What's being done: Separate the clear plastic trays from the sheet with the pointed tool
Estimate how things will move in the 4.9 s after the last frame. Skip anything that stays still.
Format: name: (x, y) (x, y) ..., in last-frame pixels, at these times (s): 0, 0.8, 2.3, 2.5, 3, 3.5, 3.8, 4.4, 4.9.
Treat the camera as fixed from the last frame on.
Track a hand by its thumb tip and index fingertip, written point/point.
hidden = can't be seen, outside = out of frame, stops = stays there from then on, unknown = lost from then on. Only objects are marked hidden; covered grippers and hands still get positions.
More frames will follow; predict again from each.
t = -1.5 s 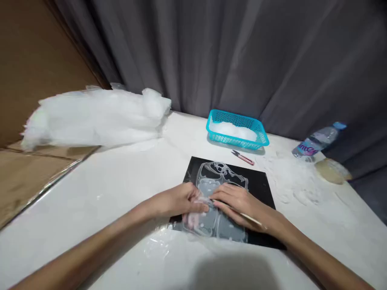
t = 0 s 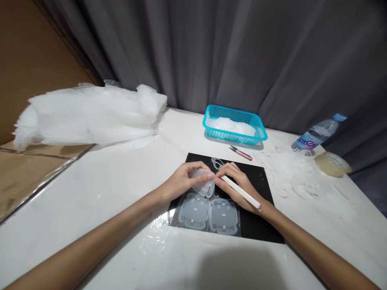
white pointed tool: (240, 192) (247, 182) (251, 192) (250, 193) (251, 195) (253, 187) (270, 142) (265, 188) (259, 208)
clear plastic sheet frame: (210, 195) (219, 188) (218, 196) (219, 196) (220, 197) (219, 196) (223, 185) (221, 179) (216, 174)
clear plastic tray: (203, 183) (197, 184) (211, 191) (211, 187) (210, 187) (217, 182) (247, 129) hidden hidden
clear plastic tray: (223, 217) (223, 217) (223, 217) (223, 217) (223, 217) (223, 217) (228, 212) (226, 196) (223, 186)
clear plastic tray: (194, 212) (194, 212) (194, 212) (194, 212) (194, 212) (194, 212) (206, 203) (206, 193) (199, 174)
left hand: (215, 175)/(211, 179) (211, 171)/(206, 177) (218, 186)/(217, 181) (216, 189)/(215, 175) (217, 187)/(214, 177) (217, 187)/(218, 181) (219, 222)/(223, 194) (220, 209)/(217, 177) (222, 215)/(222, 197)
right hand: (217, 180)/(218, 184) (236, 166)/(232, 165) (225, 180)/(226, 189) (223, 184)/(225, 190) (223, 185)/(225, 191) (228, 175)/(230, 182) (254, 124)/(252, 131) (239, 181)/(231, 169) (236, 204)/(233, 203)

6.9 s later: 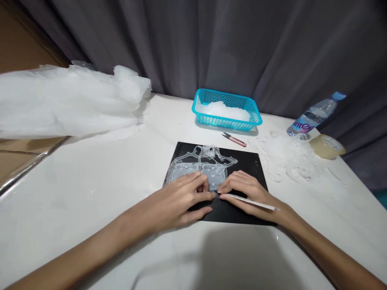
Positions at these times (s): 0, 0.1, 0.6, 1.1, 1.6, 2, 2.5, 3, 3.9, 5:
white pointed tool: (247, 201) (247, 200) (245, 203) (247, 205) (251, 209) (251, 207) (245, 209) (247, 215) (258, 175) (245, 196)
left hand: (211, 208)/(214, 202) (211, 206)/(213, 203) (211, 209)/(213, 202) (211, 211)/(213, 200) (211, 213)/(217, 197) (210, 211)/(215, 198) (210, 209)/(214, 199) (208, 207)/(213, 199) (206, 204)/(212, 202) (219, 178)/(220, 175)
right hand: (224, 197)/(225, 198) (223, 198)/(224, 197) (220, 196)/(221, 199) (223, 197)/(223, 198) (227, 195)/(227, 200) (227, 199)/(226, 199) (222, 196)/(221, 198) (222, 195)/(222, 198) (232, 163)/(230, 154) (233, 174)/(235, 179)

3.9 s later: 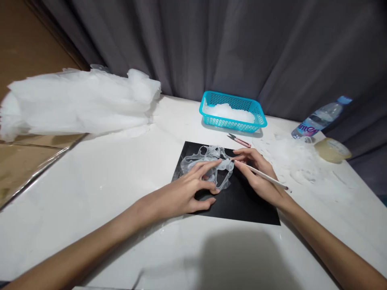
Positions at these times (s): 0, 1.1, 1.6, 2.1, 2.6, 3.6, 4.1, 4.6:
white pointed tool: (262, 174) (249, 193) (239, 201) (255, 175) (254, 188) (246, 195) (252, 198) (248, 203)
clear plastic sheet frame: (210, 162) (217, 161) (215, 160) (217, 164) (220, 166) (223, 170) (227, 170) (226, 169)
clear plastic tray: (220, 167) (225, 172) (225, 175) (222, 166) (222, 177) (211, 180) (215, 180) (216, 182)
clear plastic tray: (191, 165) (193, 162) (193, 164) (198, 172) (203, 181) (204, 195) stops
left hand: (211, 200)/(217, 198) (224, 176)/(225, 173) (224, 178)/(227, 178) (222, 167)/(217, 175) (224, 173)/(218, 182) (220, 166)/(212, 175) (224, 168)/(219, 176) (229, 179)/(225, 182)
right hand: (237, 162)/(235, 153) (238, 172)/(240, 177) (234, 179)/(233, 179) (251, 168)/(250, 171) (239, 177)/(243, 169) (241, 177)/(240, 183) (243, 178)/(245, 178) (235, 183)/(237, 173)

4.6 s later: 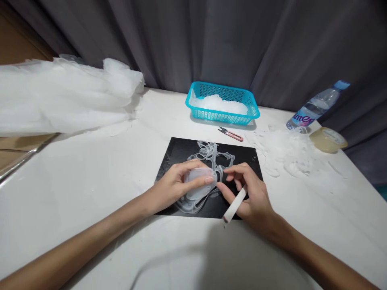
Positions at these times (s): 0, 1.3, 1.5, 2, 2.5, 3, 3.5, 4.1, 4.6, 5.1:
white pointed tool: (235, 205) (244, 202) (252, 197) (272, 201) (235, 198) (231, 198) (232, 213) (230, 222) (230, 224) (227, 214)
clear plastic sheet frame: (212, 168) (211, 167) (211, 166) (214, 168) (216, 162) (212, 162) (213, 162) (213, 161) (212, 162) (211, 160)
clear plastic tray: (201, 182) (216, 187) (228, 175) (232, 191) (223, 179) (223, 179) (223, 179) (223, 179) (223, 179) (219, 173)
clear plastic tray: (189, 201) (189, 201) (202, 188) (203, 191) (197, 182) (193, 181) (194, 181) (194, 181) (192, 181) (192, 172)
left hand: (214, 179)/(211, 182) (199, 170)/(200, 168) (199, 190)/(186, 171) (201, 198)/(206, 186) (190, 194)/(198, 180) (191, 196)/(194, 181) (195, 196)/(200, 179) (195, 195)/(201, 177) (197, 199)/(196, 172) (202, 183)/(199, 201)
right hand: (221, 183)/(224, 172) (233, 178)/(226, 179) (244, 173)/(239, 174) (265, 190)/(224, 188) (206, 196)/(204, 197) (202, 198)/(203, 201) (203, 201)/(204, 207) (204, 198)/(202, 203) (205, 201)/(199, 199) (206, 187)/(200, 181)

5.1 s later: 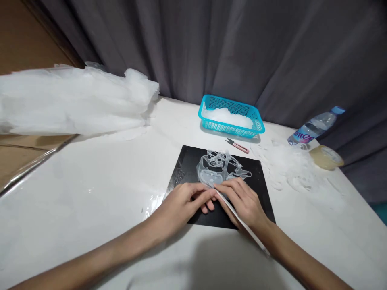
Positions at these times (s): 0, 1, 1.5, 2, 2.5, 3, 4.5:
white pointed tool: (241, 221) (288, 140) (278, 155) (243, 181) (240, 184) (269, 171) (331, 143)
clear plastic sheet frame: (224, 168) (219, 169) (218, 174) (210, 179) (212, 185) (225, 171) hidden
clear plastic tray: (233, 182) (225, 171) (222, 178) (219, 182) (218, 194) (237, 183) hidden
clear plastic tray: (210, 179) (241, 143) (199, 169) (194, 171) (196, 171) (163, 145) (193, 177)
left hand: (217, 190)/(212, 207) (199, 200)/(185, 204) (214, 173)/(215, 170) (208, 167)/(196, 169) (209, 170)/(199, 168) (184, 152)/(181, 153) (191, 151)/(204, 170)
right hand: (220, 194)/(215, 188) (259, 130)/(257, 135) (235, 153)/(223, 147) (213, 167)/(208, 175) (207, 176)/(212, 182) (234, 159)/(239, 167) (284, 144)/(274, 143)

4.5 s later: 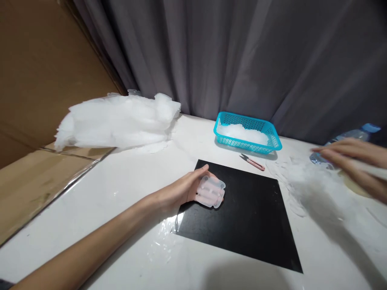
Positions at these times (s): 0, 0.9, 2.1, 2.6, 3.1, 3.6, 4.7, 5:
white pointed tool: (366, 168) (242, 228) (245, 223) (242, 218) (242, 224) (241, 227) (250, 231) (243, 217)
clear plastic tray: (210, 192) (218, 200) (234, 191) (234, 188) (228, 197) (226, 195) (229, 195) (209, 133)
left hand: (209, 165)/(220, 184) (203, 161)/(225, 186) (217, 197)/(229, 173) (216, 208)/(233, 178) (232, 206)/(229, 185) (232, 201)/(230, 180) (224, 190)/(219, 191) (218, 128)/(207, 127)
right hand: (306, 165)/(294, 161) (232, 197)/(233, 205) (246, 193)/(236, 182) (243, 189)/(235, 184) (243, 192)/(236, 184) (242, 194)/(236, 191) (243, 195)/(240, 191) (234, 193)/(235, 183)

